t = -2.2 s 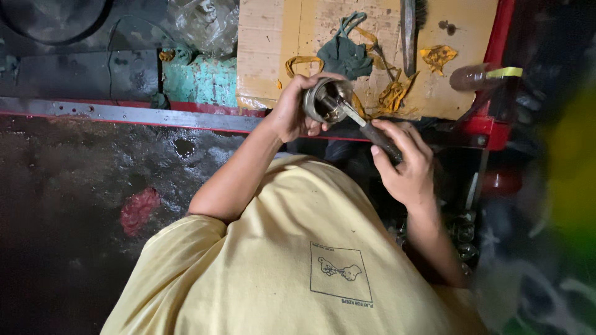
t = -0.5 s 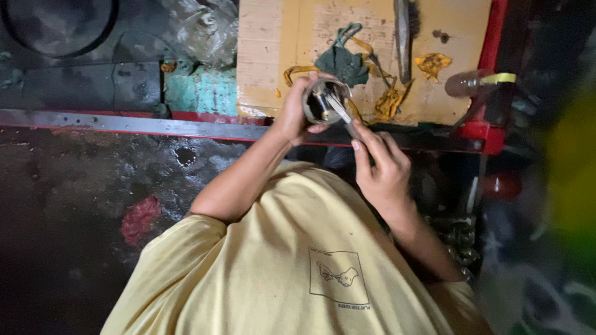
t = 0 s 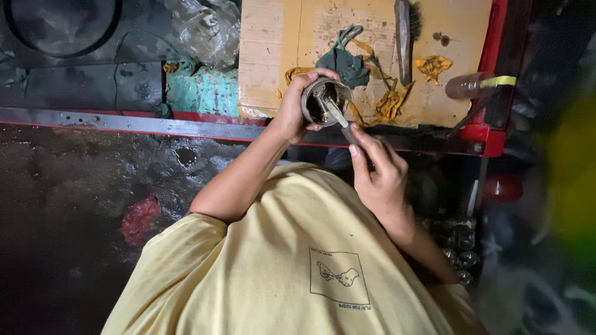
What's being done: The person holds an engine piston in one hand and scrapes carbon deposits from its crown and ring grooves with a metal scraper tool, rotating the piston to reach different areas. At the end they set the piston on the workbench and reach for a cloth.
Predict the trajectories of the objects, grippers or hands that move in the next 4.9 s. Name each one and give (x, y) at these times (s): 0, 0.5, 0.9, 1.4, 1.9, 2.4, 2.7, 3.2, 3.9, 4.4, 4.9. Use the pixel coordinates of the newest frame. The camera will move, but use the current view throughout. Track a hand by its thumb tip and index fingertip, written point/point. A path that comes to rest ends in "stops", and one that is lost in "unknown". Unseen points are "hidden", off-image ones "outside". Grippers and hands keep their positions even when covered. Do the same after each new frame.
grey metal engine piston: (325, 101) (325, 100) (325, 101) (326, 104) (325, 103) (324, 107) (323, 107) (323, 104) (318, 98) (316, 102) (313, 105)
metal scraper with dark handle: (351, 136) (349, 133) (351, 132) (354, 125) (345, 132) (349, 130) (346, 133) (343, 135) (367, 140) (352, 145) (358, 146)
left hand: (312, 75)/(337, 80) (308, 75)/(334, 78) (309, 76)/(333, 78) (308, 81)/(331, 81) (308, 80)/(331, 81) (306, 84)/(331, 83) (307, 83)/(330, 85) (307, 80)/(330, 82) (300, 77)/(326, 76) (298, 81)/(323, 78) (295, 87)/(321, 80)
right hand: (356, 144)/(358, 126) (356, 142)/(358, 122) (354, 142)/(355, 124) (352, 141)/(352, 122) (351, 142)/(351, 124) (354, 140)/(354, 122) (354, 144)/(352, 126) (349, 145)/(346, 127) (376, 147)/(376, 128) (360, 151)/(358, 135) (364, 153)/(363, 135)

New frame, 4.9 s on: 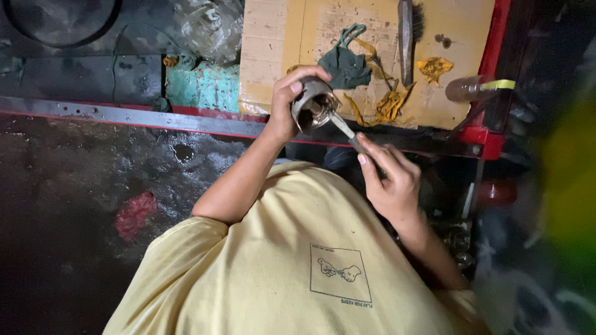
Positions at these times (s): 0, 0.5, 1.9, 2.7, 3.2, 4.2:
grey metal engine piston: (314, 103) (314, 108) (319, 107) (322, 114) (341, 124) (377, 128)
metal scraper with dark handle: (359, 145) (359, 147) (358, 153) (369, 148) (386, 158) (411, 167)
left hand: (297, 85)/(323, 78) (297, 87)/(324, 84) (300, 87)/(327, 84) (301, 104)/(328, 90) (325, 111)/(348, 102) (369, 122)/(381, 108)
right hand: (364, 152)/(363, 134) (364, 156)/(363, 137) (363, 164)/(362, 146) (372, 161)/(374, 139) (394, 170)/(389, 152) (419, 179)/(413, 160)

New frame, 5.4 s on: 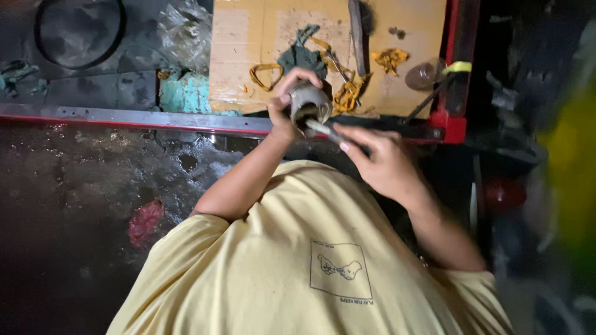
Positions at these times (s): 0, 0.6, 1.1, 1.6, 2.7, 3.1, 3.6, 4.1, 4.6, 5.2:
grey metal engine piston: (309, 105) (315, 103) (329, 122) (335, 122) (323, 118) (320, 116) (320, 115) (316, 115) stops
metal scraper with dark handle: (336, 137) (384, 139) (379, 150) (412, 156) (381, 166) (388, 159) (352, 151) (349, 151) (337, 150) (351, 141)
left hand: (280, 93)/(312, 82) (291, 77)/(320, 67) (314, 95)/(337, 97) (321, 97)/(341, 96) (307, 90)/(332, 96) (305, 84)/(326, 93) (304, 86)/(325, 90) (298, 91)/(320, 92) (292, 88)/(316, 89) (292, 88)/(320, 88)
right hand: (344, 145)/(338, 128) (392, 162)/(391, 132) (389, 162)/(417, 131) (392, 164)/(406, 149) (366, 163)/(389, 157) (377, 160)/(396, 153) (340, 152)/(352, 148) (338, 152)/(350, 150) (332, 149)/(340, 147) (338, 144)/(350, 141)

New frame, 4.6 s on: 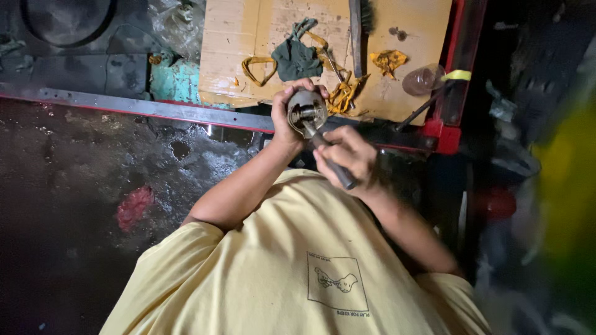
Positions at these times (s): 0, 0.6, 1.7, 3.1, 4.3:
grey metal engine piston: (306, 112) (306, 113) (302, 109) (276, 73) (277, 76)
metal scraper with dark handle: (326, 153) (340, 145) (333, 144) (294, 106) (283, 118)
left hand: (285, 84)/(309, 87) (285, 84)/(313, 87) (283, 80)/(310, 87) (263, 30)/(290, 50) (260, 23)/(293, 58)
right hand: (320, 152)/(329, 150) (327, 147)/(339, 145) (320, 147)/(332, 146) (286, 109)/(295, 106) (278, 119)/(284, 115)

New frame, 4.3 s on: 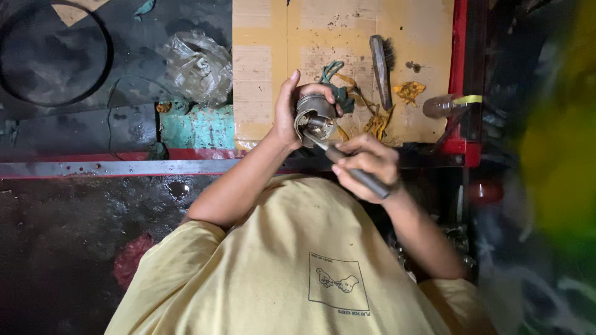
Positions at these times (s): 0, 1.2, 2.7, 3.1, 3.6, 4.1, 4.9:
grey metal engine piston: (316, 118) (331, 125) (304, 127) (310, 131) (303, 127) (303, 127) (311, 123)
metal scraper with dark handle: (343, 162) (362, 157) (336, 164) (343, 158) (335, 165) (343, 168) (350, 164)
left hand: (295, 71)/(331, 100) (301, 83)/(342, 106) (281, 89)/(315, 109) (290, 89)/(322, 111) (280, 86)/(315, 109) (275, 85)/(314, 108) (285, 80)/(323, 103)
right hand: (335, 163)/(346, 160) (351, 158)/(367, 158) (325, 165)/(339, 164) (332, 161)/(346, 160) (328, 168)/(342, 164) (332, 171)/(344, 166) (340, 169)/(352, 163)

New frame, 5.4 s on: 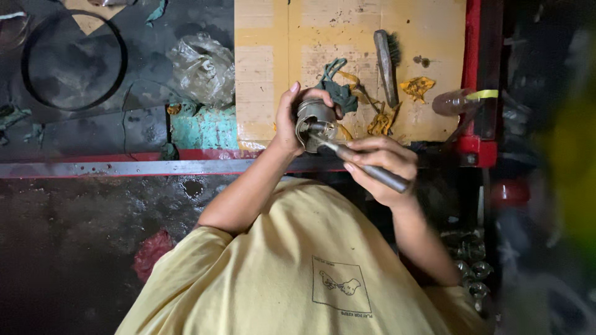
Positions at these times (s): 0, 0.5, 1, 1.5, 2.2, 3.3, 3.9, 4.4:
grey metal engine piston: (315, 122) (320, 119) (312, 114) (311, 116) (305, 113) (308, 115) (305, 116) (302, 113)
metal scraper with dark handle: (355, 159) (351, 157) (344, 159) (340, 161) (341, 162) (344, 149) (337, 153) (334, 157)
left hand: (294, 83)/(328, 105) (296, 84)/(330, 100) (285, 83)/(319, 93) (290, 92)/(316, 94) (290, 92)/(315, 95) (285, 79)/(317, 91) (277, 86)/(309, 90) (279, 88)/(309, 93)
right hand: (344, 162)/(357, 160) (343, 158)/(355, 158) (338, 158)/(350, 158) (335, 160)/(347, 161) (334, 159)/(345, 159) (333, 151)/(348, 149) (325, 155)/(340, 156) (328, 158)/(343, 157)

